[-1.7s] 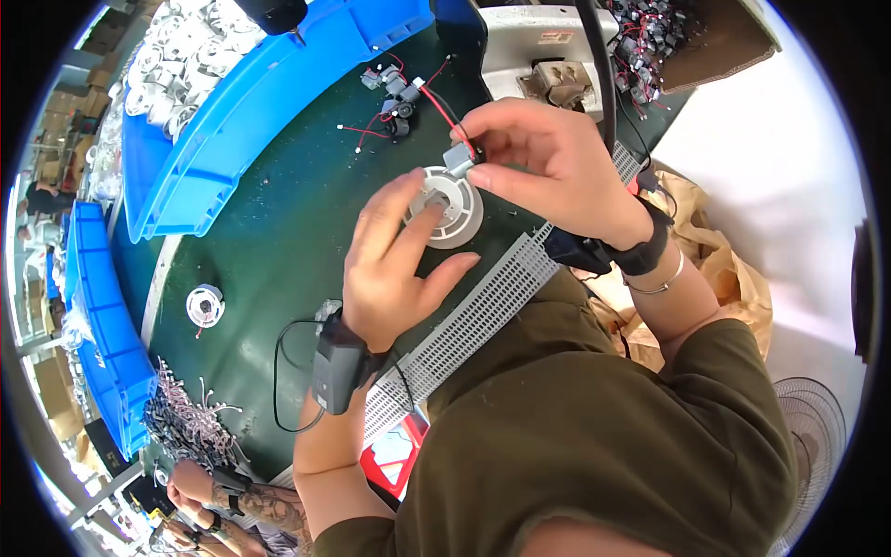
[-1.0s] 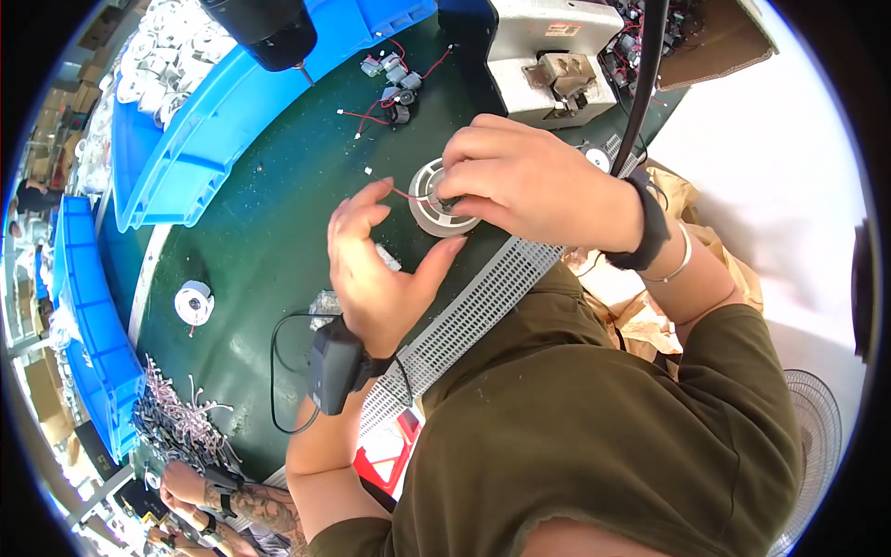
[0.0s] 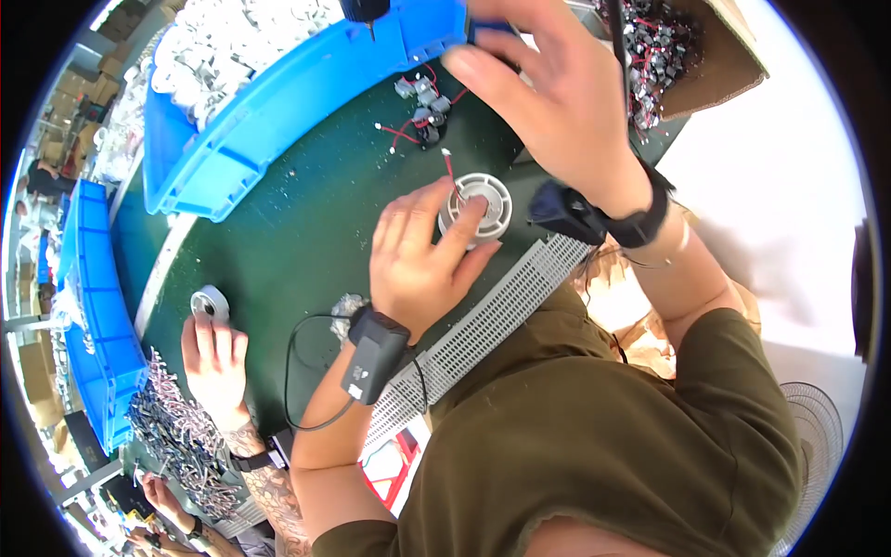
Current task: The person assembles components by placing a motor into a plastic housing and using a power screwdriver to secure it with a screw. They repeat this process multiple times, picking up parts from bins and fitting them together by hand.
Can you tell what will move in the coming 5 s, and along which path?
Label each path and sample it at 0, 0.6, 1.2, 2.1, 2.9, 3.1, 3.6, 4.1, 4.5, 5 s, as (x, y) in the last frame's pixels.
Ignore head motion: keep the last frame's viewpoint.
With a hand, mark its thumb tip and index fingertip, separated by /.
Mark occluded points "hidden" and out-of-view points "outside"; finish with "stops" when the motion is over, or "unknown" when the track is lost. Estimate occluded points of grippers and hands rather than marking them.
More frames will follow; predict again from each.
black power screwdriver: (365, 8) (634, 67) (638, 85) (578, 115) (542, 141) (539, 139) (539, 80) (550, 65) (458, 8) outside
round white plastic housing: (476, 207) (471, 207) (458, 217) (465, 212) (474, 211) (472, 211) (472, 210) (210, 275) (216, 304) (216, 304)
small grey wired motor: (475, 206) (470, 206) (456, 217) (465, 210) (474, 209) (474, 209) (473, 207) (303, 265) (215, 304) (215, 304)
small grey wired motor: hidden hidden hidden hidden hidden hidden hidden hidden (419, 134) (435, 153)
left hand: (476, 243)/(471, 205) (470, 242)/(468, 206) (455, 253)/(459, 213) (469, 242)/(468, 208) (479, 244)/(477, 209) (479, 244)/(477, 209) (478, 236)/(469, 205) (226, 258)/(207, 249) (392, 126)/(377, 139) (350, 120)/(342, 112)
right hand: (455, 63)/(463, 19) outside (645, 19)/(647, 15) (584, 49)/(570, 10) (506, 73)/(531, 42) (500, 80)/(525, 49) (491, 96)/(487, 2) outside (469, 14)/outside (439, 170)/(435, 145)

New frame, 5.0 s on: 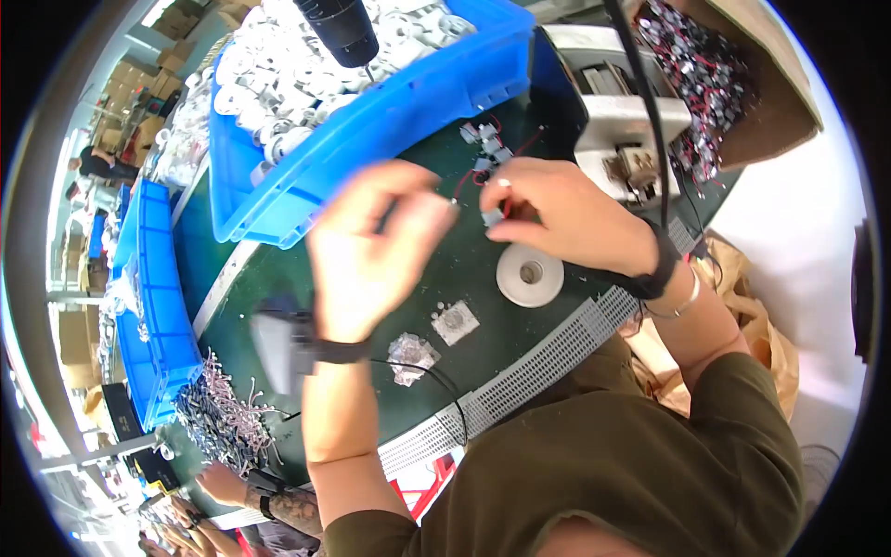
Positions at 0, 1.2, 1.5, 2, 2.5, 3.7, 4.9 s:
black power screwdriver: (336, 24) (336, 24) (336, 24) (336, 24) (336, 24) (686, 163) (613, 212)
round white plastic housing: hidden (521, 269) (539, 273) (530, 272) (530, 272) (520, 272) (534, 268)
small grey wired motor: (496, 216) (555, 216) (548, 249) (542, 261) (533, 270) (512, 273) (532, 265)
left hand: (414, 187)/(406, 176) (507, 267)/(499, 249) (543, 299)/(521, 223) (545, 310)/(524, 227) (528, 305)/(490, 254) (511, 301)/(522, 267) (532, 293)/(535, 265)
right hand: (499, 233)/(496, 208) (565, 237)/(557, 202) (565, 257)/(548, 235) (562, 273)/(552, 241) (542, 263)/(530, 237) (699, 124)/(709, 67) (582, 181)/(567, 71)

